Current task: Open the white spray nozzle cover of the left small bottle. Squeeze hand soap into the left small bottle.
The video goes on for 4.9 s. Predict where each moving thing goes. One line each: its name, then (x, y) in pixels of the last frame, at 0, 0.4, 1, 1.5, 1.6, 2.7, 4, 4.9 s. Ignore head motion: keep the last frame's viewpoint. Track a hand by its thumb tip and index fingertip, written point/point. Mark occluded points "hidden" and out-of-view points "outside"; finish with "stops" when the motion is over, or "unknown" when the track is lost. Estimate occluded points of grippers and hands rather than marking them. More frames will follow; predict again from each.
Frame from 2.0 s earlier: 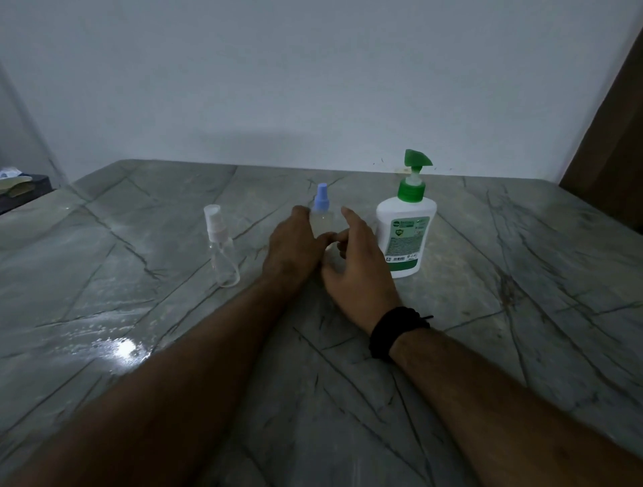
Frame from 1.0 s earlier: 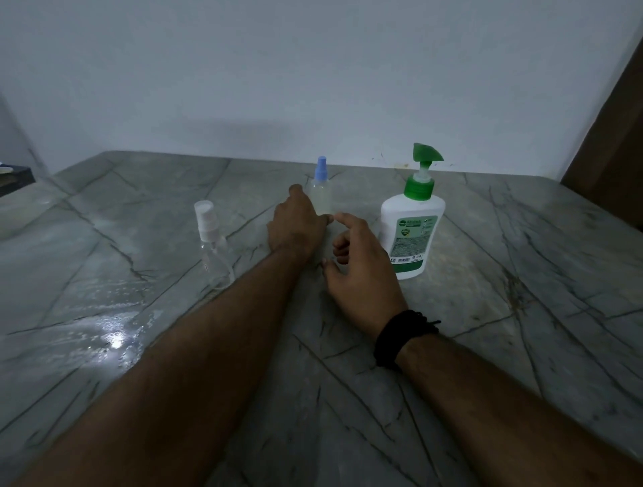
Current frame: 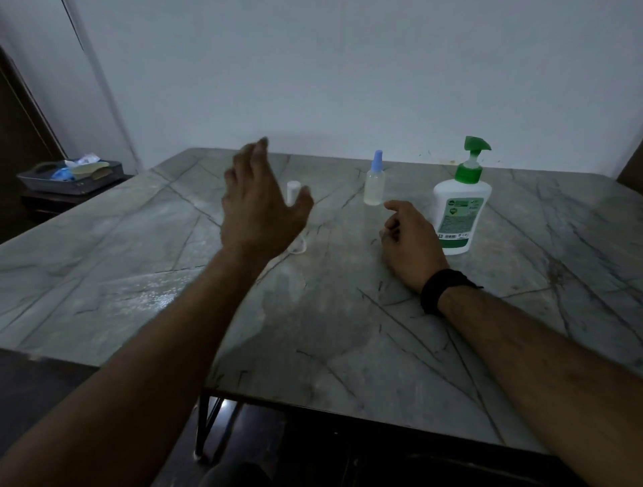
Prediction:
small clear spray bottle: (298, 239) (341, 221) (375, 233) (375, 233) (375, 233) (374, 234) (376, 226) (374, 226)
white spray nozzle cap: (293, 194) (339, 187) (380, 197) (383, 197) (381, 197) (383, 195) hidden hidden
white soap bottle with green pump: (460, 208) (460, 208) (460, 208) (460, 208) (460, 208) (460, 208) (460, 208) (444, 202)
left hand: (308, 189)/(265, 143) (351, 195)/(340, 190) (377, 204)/(381, 186) (382, 202)/(382, 202) (370, 203)/(375, 199) (381, 203)/(376, 187) (373, 250)/(368, 217) (393, 235)/(372, 228)
right hand: (387, 232)/(385, 207) (366, 231)/(379, 207) (367, 227)/(377, 209) (367, 226)/(376, 211) (364, 227)/(375, 210) (366, 228)/(376, 209) (364, 232)/(382, 193) (408, 197)/(489, 125)

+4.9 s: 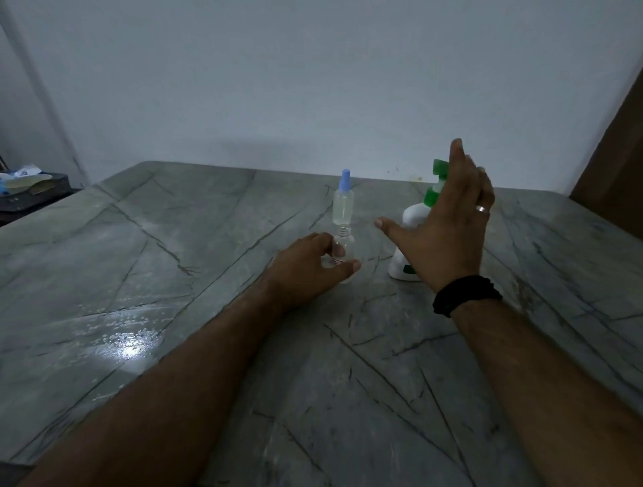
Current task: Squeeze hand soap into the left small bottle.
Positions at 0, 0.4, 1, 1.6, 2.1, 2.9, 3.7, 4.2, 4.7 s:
white soap bottle with green pump: (414, 227) (412, 237) (399, 266) (399, 277) (401, 276) (399, 276) (398, 275) (396, 276) (393, 277)
left hand: (363, 263)/(341, 253) (361, 264)/(341, 255) (351, 258)/(343, 240) (353, 259)/(341, 241) (354, 260)/(341, 243) (353, 262)/(342, 247) (354, 264)/(340, 246) (349, 217)/(347, 208) (348, 209)/(344, 208)
right hand: (378, 223)/(457, 149) (387, 231)/(439, 149) (362, 262)/(369, 188) (355, 272)/(354, 201) (354, 269)/(361, 210) (351, 268)/(358, 210) (351, 267)/(358, 209) (347, 267)/(352, 199) (339, 265)/(350, 190)

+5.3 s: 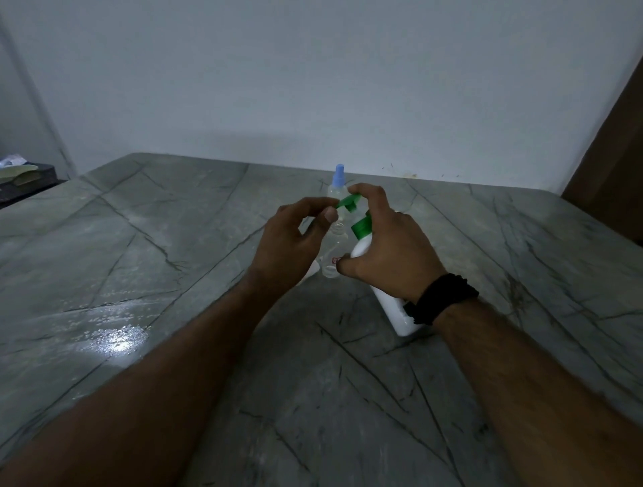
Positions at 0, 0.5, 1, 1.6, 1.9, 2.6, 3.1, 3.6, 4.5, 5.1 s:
left hand: (332, 210)/(334, 205) (325, 213)/(332, 203) (346, 243)/(336, 233) (348, 247)/(338, 234) stops
right hand: (330, 259)/(351, 187) (328, 262)/(346, 185) (337, 267)/(347, 200) (336, 264)/(350, 206) (339, 258)/(354, 197) (339, 259)/(353, 201) (339, 257)/(357, 198) (339, 262)/(356, 206) stops

